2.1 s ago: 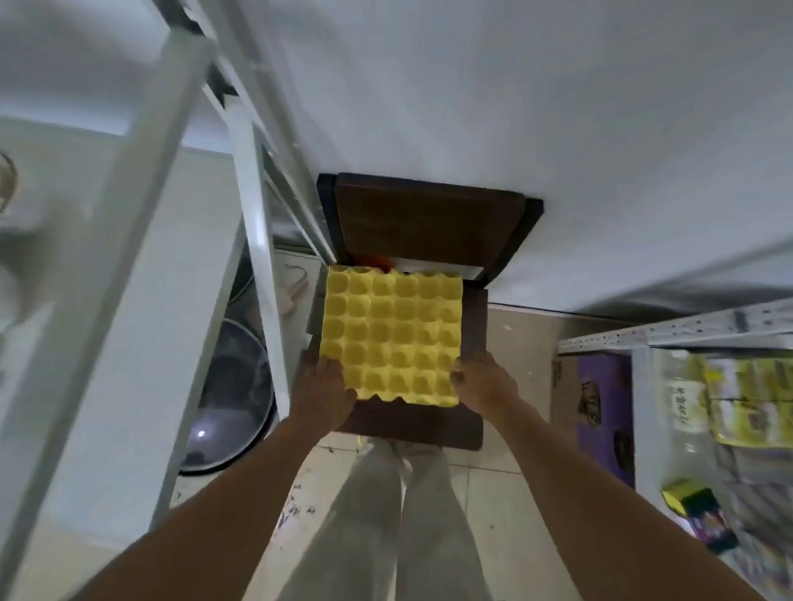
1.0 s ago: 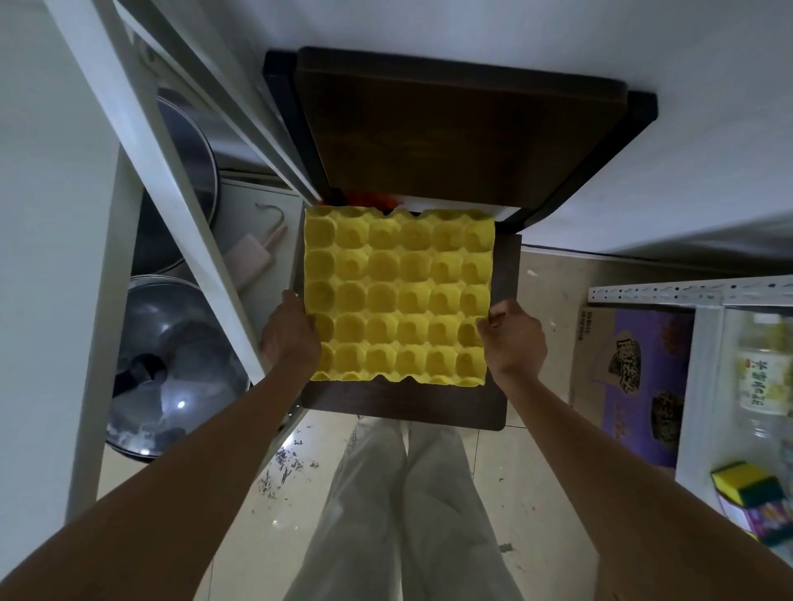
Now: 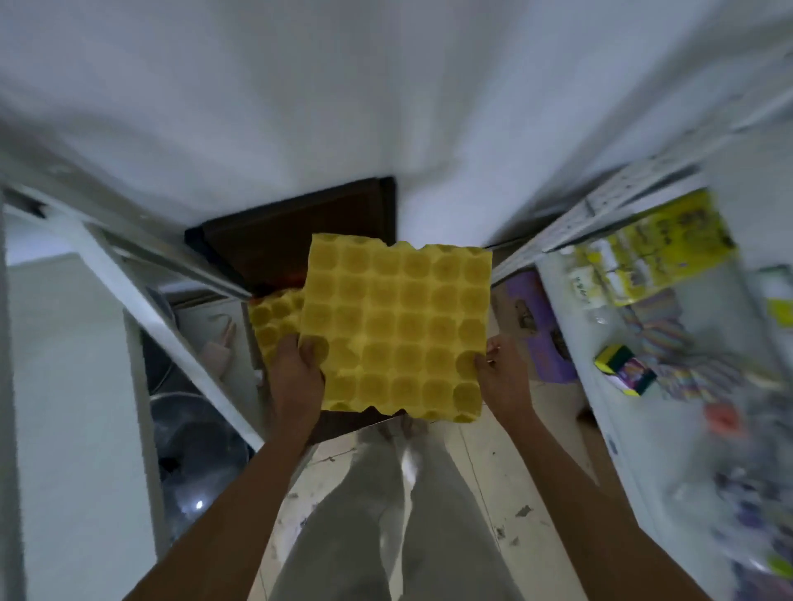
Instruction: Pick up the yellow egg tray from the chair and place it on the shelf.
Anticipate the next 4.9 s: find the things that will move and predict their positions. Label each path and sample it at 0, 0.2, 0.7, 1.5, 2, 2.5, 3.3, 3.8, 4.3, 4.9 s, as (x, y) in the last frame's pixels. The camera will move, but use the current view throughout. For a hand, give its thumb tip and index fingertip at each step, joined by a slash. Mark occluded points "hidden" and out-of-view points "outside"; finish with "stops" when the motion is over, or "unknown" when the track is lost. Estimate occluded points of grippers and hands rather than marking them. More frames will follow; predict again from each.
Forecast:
yellow egg tray: (395, 326) (499, 332) outside outside outside outside outside stops
yellow egg tray: (275, 320) (275, 320) (275, 320) (275, 320) (275, 320) (275, 320) (275, 320) (275, 320) (275, 320) (330, 333)
left hand: (303, 339)/(305, 344) (387, 305)/(386, 321) (701, 373)/(712, 380) outside outside outside (473, 590)/(433, 518) (328, 552)/(307, 507) (316, 420)/(298, 404) (281, 368)/(271, 367)
right hand: (482, 357)/(488, 357) (591, 404)/(603, 408) outside outside outside outside (612, 539)/(609, 493) (447, 482)/(449, 462) (408, 359)/(409, 351) (390, 323)/(392, 318)

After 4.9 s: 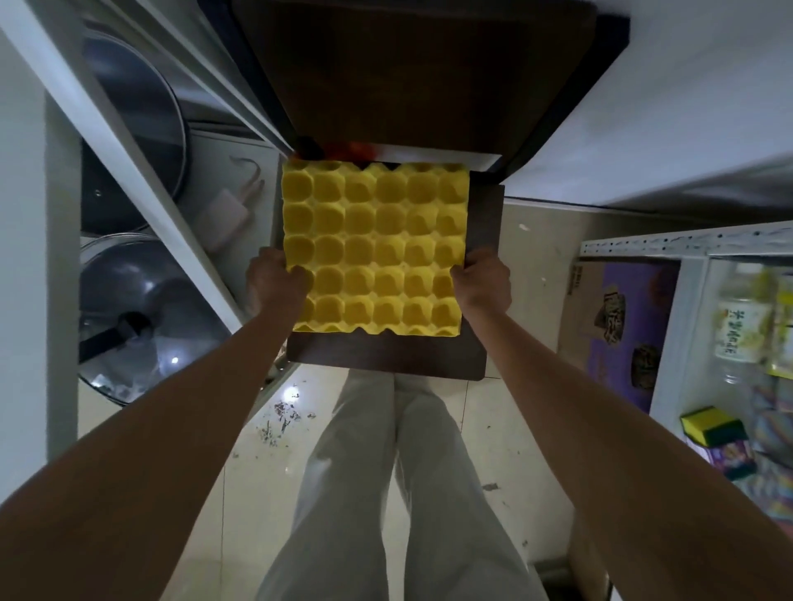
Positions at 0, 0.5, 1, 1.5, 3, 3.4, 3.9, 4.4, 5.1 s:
yellow egg tray: (375, 248) (369, 245) (397, 266) outside outside outside outside hidden hidden
left hand: (298, 269)/(287, 261) (281, 264)/(281, 264) (279, 253)/(275, 248) (660, 461)/(661, 418) outside outside outside outside outside
right hand: (459, 269)/(464, 262) (450, 264)/(460, 262) (502, 294)/(508, 291) outside outside outside outside outside outside

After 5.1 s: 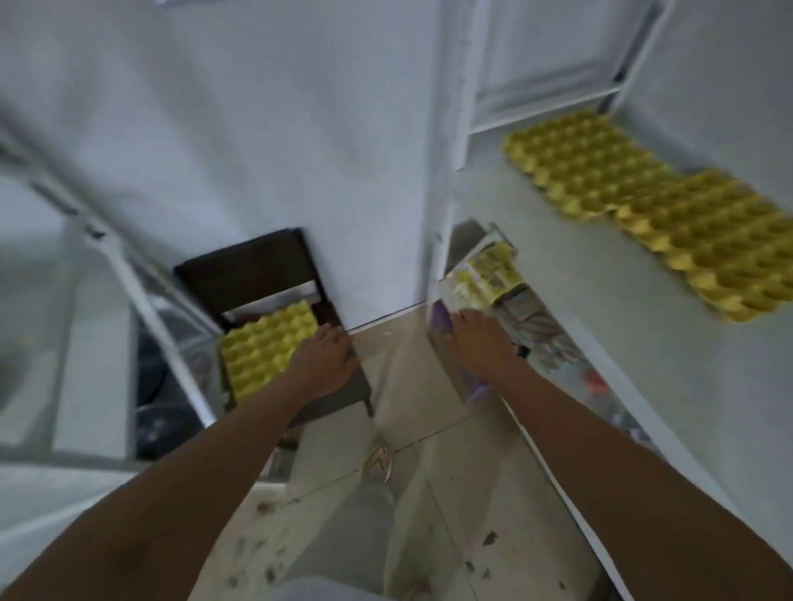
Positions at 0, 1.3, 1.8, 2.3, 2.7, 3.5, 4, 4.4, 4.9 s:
yellow egg tray: (266, 348) (275, 352) (281, 355) (277, 348) (317, 334) (563, 371) (587, 315) (592, 300) (592, 299)
left hand: (358, 355)/(350, 336) (233, 381)/(226, 383) (229, 384)/(229, 385) (221, 375)/(216, 373) (253, 342)/(250, 333) (495, 306)/(494, 307) (535, 241)/(539, 240) (544, 229)/(545, 228) (546, 226)/(546, 223)
right hand: (451, 334)/(459, 321) (318, 337)/(320, 340) (325, 338)/(326, 336) (321, 333)/(325, 331) (361, 338)/(370, 339) (626, 473)/(648, 472) (654, 375)/(662, 385) (656, 351)/(684, 350) (654, 337)/(696, 343)

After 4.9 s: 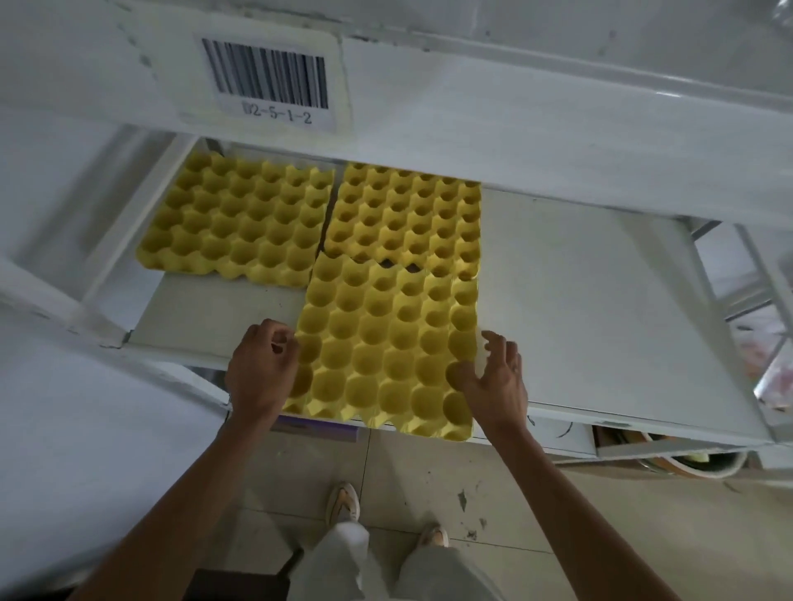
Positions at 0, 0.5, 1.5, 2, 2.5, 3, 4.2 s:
left hand: (295, 339)/(290, 334) (291, 503)/(242, 480) outside outside outside outside outside
right hand: (462, 361)/(484, 335) (439, 402)/(429, 356) outside outside outside outside (224, 599)/(224, 591)

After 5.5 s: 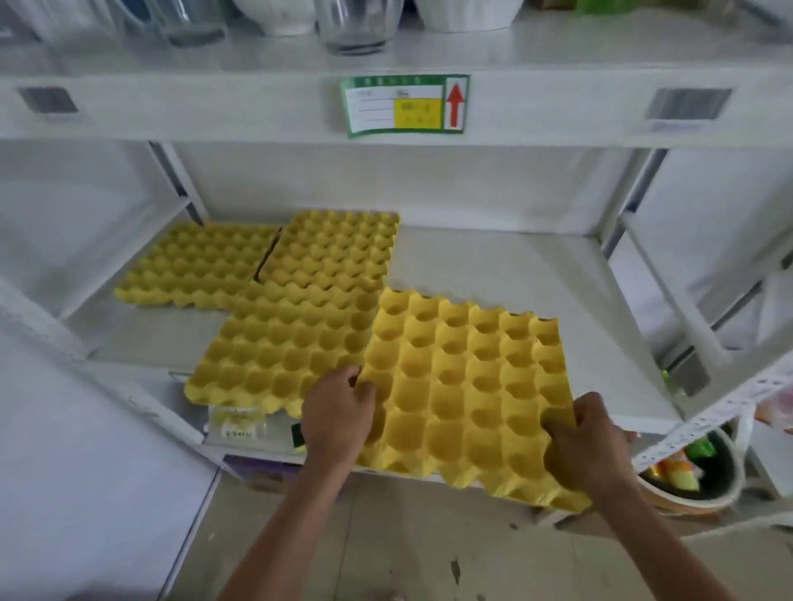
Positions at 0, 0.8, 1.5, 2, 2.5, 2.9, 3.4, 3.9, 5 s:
yellow egg tray: (468, 394) (457, 273) (451, 256) (452, 267) stops
left hand: (363, 377)/(363, 374) (378, 265)/(381, 257) (376, 282)/(372, 273) (374, 315)/(345, 293) outside outside outside outside outside
right hand: (548, 419)/(568, 419) (486, 305)/(504, 278) (472, 294)/(484, 263) (430, 304)/(429, 270) outside outside outside outside outside

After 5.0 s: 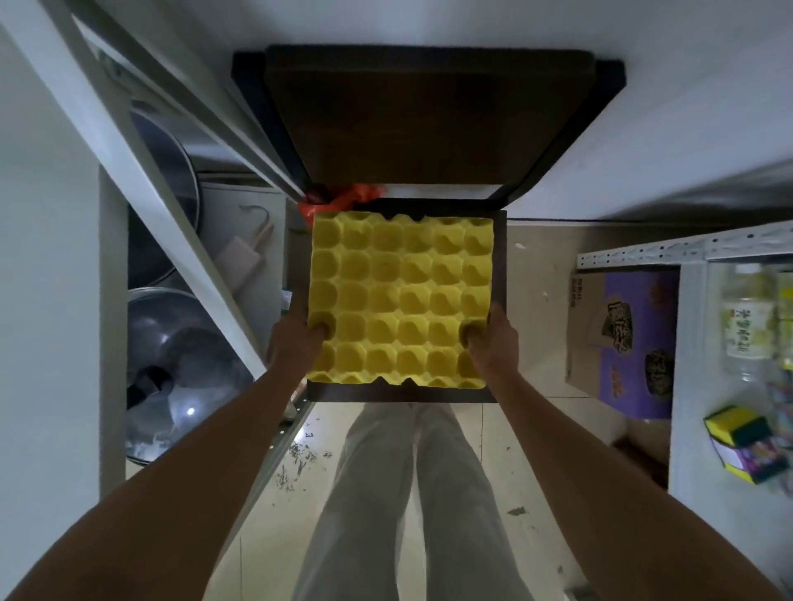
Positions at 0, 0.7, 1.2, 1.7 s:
yellow egg tray: (400, 299) (562, 496) outside outside
left hand: (324, 326)/(313, 310) (448, 431)/(434, 419) outside outside
right hand: (474, 332)/(478, 319) outside outside outside

